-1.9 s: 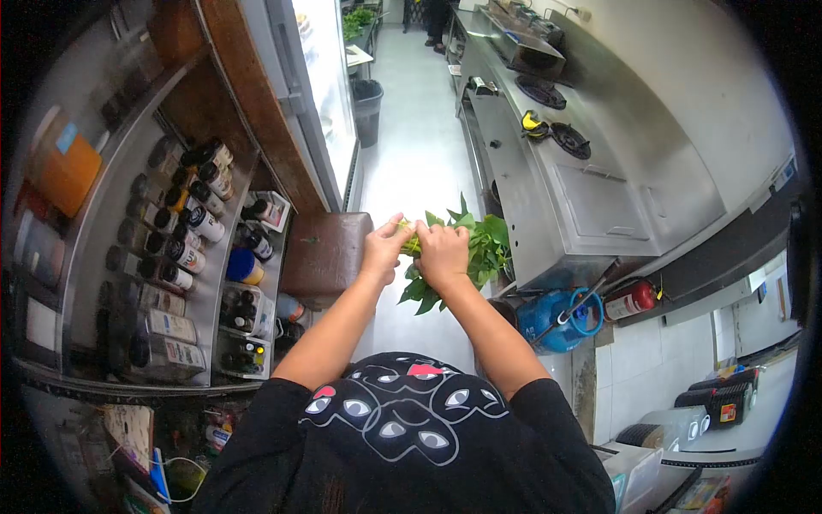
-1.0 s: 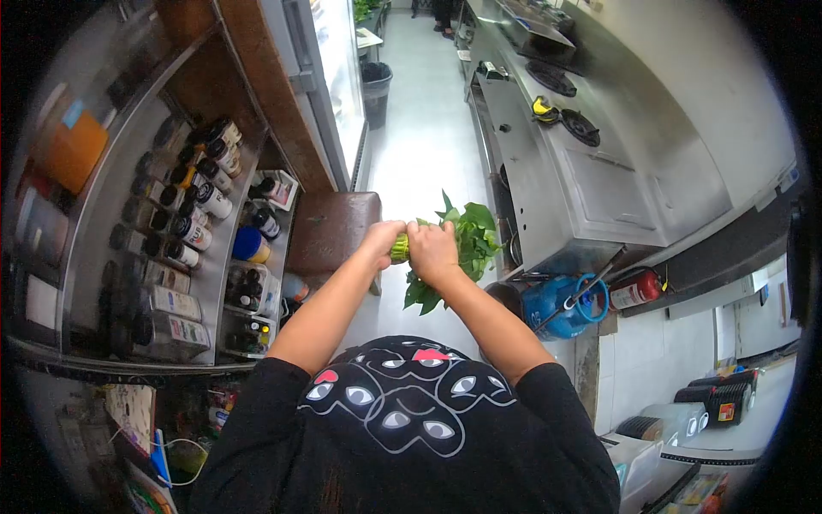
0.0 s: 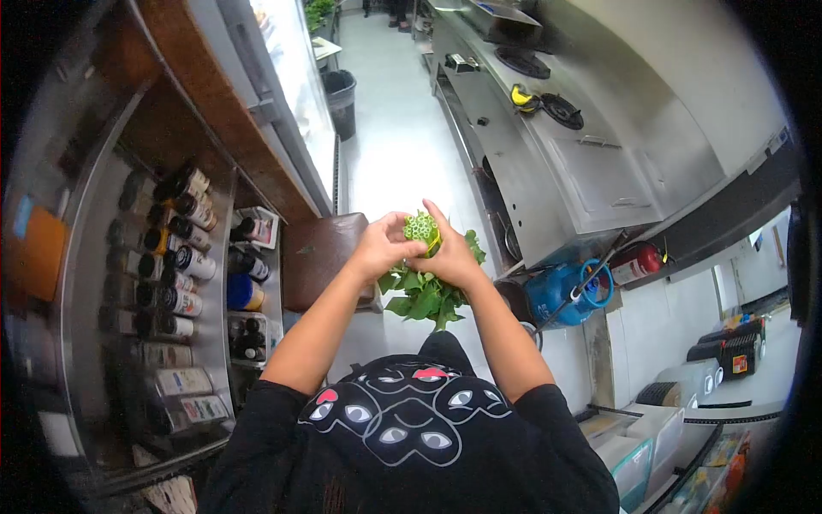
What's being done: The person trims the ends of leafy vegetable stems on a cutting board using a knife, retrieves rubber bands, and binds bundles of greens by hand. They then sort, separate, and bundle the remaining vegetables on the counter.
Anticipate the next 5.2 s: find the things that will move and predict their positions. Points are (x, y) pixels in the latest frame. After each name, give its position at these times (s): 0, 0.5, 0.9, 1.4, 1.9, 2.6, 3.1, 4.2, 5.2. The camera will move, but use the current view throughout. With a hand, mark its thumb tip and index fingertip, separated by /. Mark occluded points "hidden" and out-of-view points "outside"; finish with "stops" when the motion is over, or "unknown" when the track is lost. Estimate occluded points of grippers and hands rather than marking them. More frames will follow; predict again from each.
banded bundle of leafy greens: (426, 267) (492, 193) (499, 153) (455, 87) (417, 49) (396, 21) (371, 14) (364, 2) (298, 17)
left hand: (424, 247)/(414, 219) (505, 160)/(488, 138) (512, 114)/(494, 97) (461, 54)/(449, 42) (420, 22)/(408, 19) outside outside outside (292, 11)/(294, 16)
right hand: (416, 263)/(428, 205) (487, 178)/(499, 131) (492, 140)/(497, 99) (447, 68)/(457, 45) (410, 32)/(416, 15) (399, 9)/outside outside outside outside

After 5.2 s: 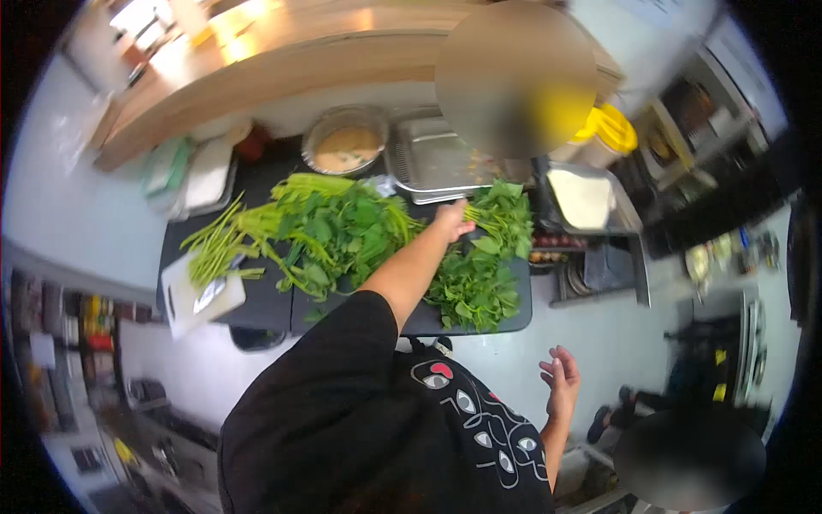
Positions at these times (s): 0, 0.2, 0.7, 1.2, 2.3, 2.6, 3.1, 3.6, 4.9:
bunch of cut stem ends: (218, 247) (218, 247) (218, 247) (221, 246) (223, 234) (224, 234) (181, 244) (186, 365) hidden
left hand: (466, 197)/(466, 205) (457, 212)/(448, 196) (257, 293)/(232, 265) (204, 273)/(202, 227) (201, 245)/(205, 227) (201, 245)/(204, 232) (164, 266)/(160, 249) (185, 396)/(174, 379) (200, 307)/(204, 304)
right hand: (557, 358)/(559, 347) (561, 309)/(559, 301) (504, 251)/(504, 239) (330, 281)/(338, 269) (322, 313)/(334, 303) (321, 324)/(332, 313) (331, 338)/(339, 325) (348, 369)/(352, 357) (365, 408)/(377, 409)

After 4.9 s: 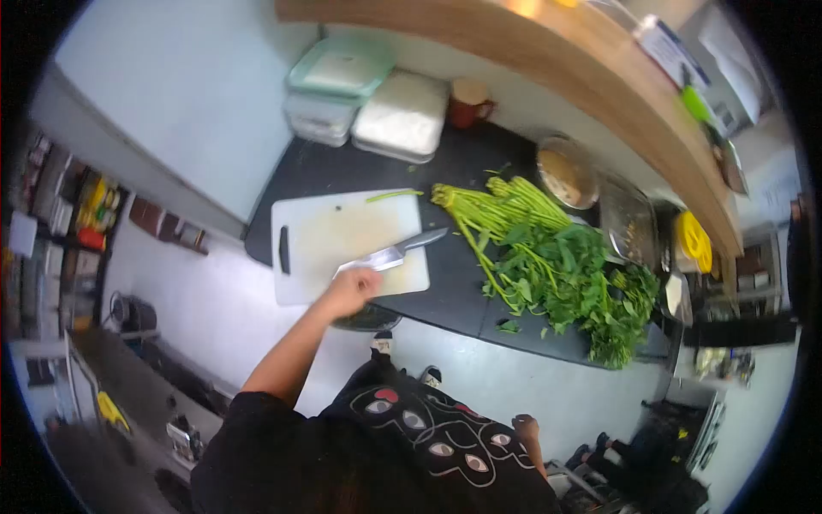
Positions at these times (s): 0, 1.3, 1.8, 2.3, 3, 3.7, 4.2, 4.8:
left hand: (374, 286)/(377, 282) (358, 369)/(354, 365) (365, 319)/(358, 310) (476, 309)/(474, 299) (536, 342)/(534, 334) (530, 347)/(527, 341) (524, 348)/(520, 343) (517, 346)/(512, 343)
right hand: (513, 418)/(517, 418) (528, 436)/(529, 434) (544, 423)/(545, 420) (516, 456)/(515, 456) (526, 459)/(525, 458) (522, 459)/(520, 458) stops

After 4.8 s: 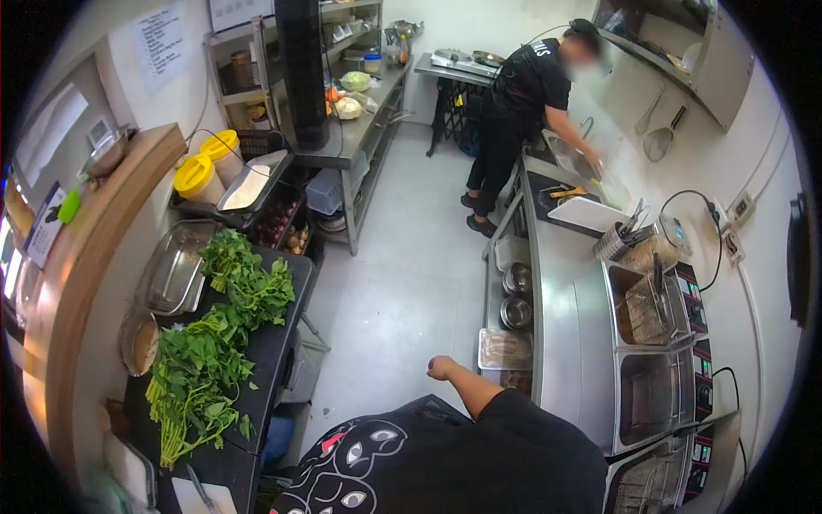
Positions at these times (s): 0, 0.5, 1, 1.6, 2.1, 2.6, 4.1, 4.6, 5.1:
yellow rubber band: (168, 463) (168, 463) (168, 463) (168, 463) hidden hidden (169, 470) (166, 499) (166, 499)
left hand: (267, 427)/(268, 428) (270, 445)/(273, 447) (285, 493)/(284, 494) (191, 495)/(183, 492) (162, 462)/(158, 462) (160, 459)/(156, 457) (169, 471)/(171, 470) (172, 508)/(174, 506) (173, 500)/(177, 502)
right hand: (427, 374)/(430, 370) (430, 373)/(433, 369) (429, 366)/(430, 364) (318, 357)/(317, 354) (191, 446)/(172, 436) (188, 453)/(162, 439) (193, 450)/(166, 437) (182, 448)/(160, 438) (199, 439)/(196, 433)

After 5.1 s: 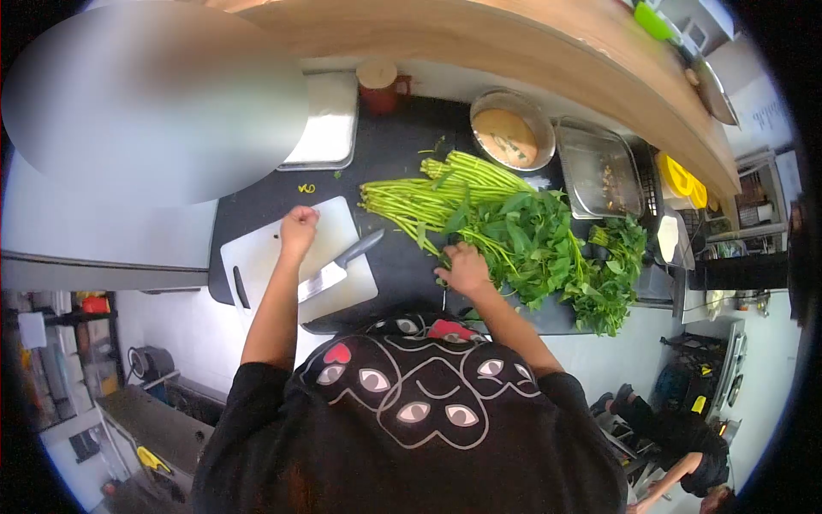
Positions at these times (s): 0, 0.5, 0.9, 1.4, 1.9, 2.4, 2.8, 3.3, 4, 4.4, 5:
long leafy green stalks: (421, 236) (439, 243) (460, 200) (452, 196) (401, 158) (490, 199) (406, 198) (378, 197) (414, 202) (419, 195) (419, 194)
single leafy green stalk: hidden hidden hidden (565, 236) (641, 262) (542, 195) (508, 191) (444, 206) hidden hidden hidden
left hand: (316, 213)/(315, 217) (398, 269)/(402, 269) (483, 244)/(486, 240) (467, 213)/(469, 209) (416, 171)/(418, 164) (489, 230)/(485, 231) (390, 226)/(382, 232) (383, 198)/(388, 202) (416, 204)/(432, 204) (425, 199)/(444, 199) (420, 193)/(435, 190)
right hand: (445, 264)/(448, 255) (472, 268)/(470, 269) (489, 274)/(494, 250) (545, 268)/(541, 261) (621, 267)/(617, 258) (505, 229)/(508, 218) (482, 228)/(484, 229) (453, 237)/(442, 219) (437, 230)/(434, 212) (427, 229)/(431, 221) (419, 233)/(432, 228)

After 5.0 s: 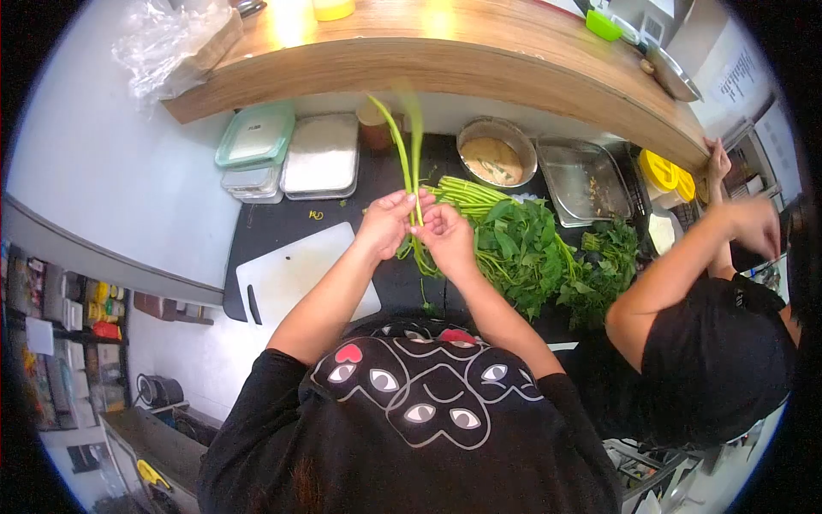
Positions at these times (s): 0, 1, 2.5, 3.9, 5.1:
long leafy green stalks: (412, 199) (368, 221) (416, 193) (306, 221) (344, 211)
left hand: (412, 195)/(425, 194) (376, 226)/(385, 227) (423, 198)/(433, 201) (310, 213)/(316, 214) (349, 203)/(356, 206)
right hand: (412, 228)/(423, 223) (390, 273)/(388, 251) (432, 216)/(433, 209) (400, 249)/(402, 240) (381, 256)/(377, 233)

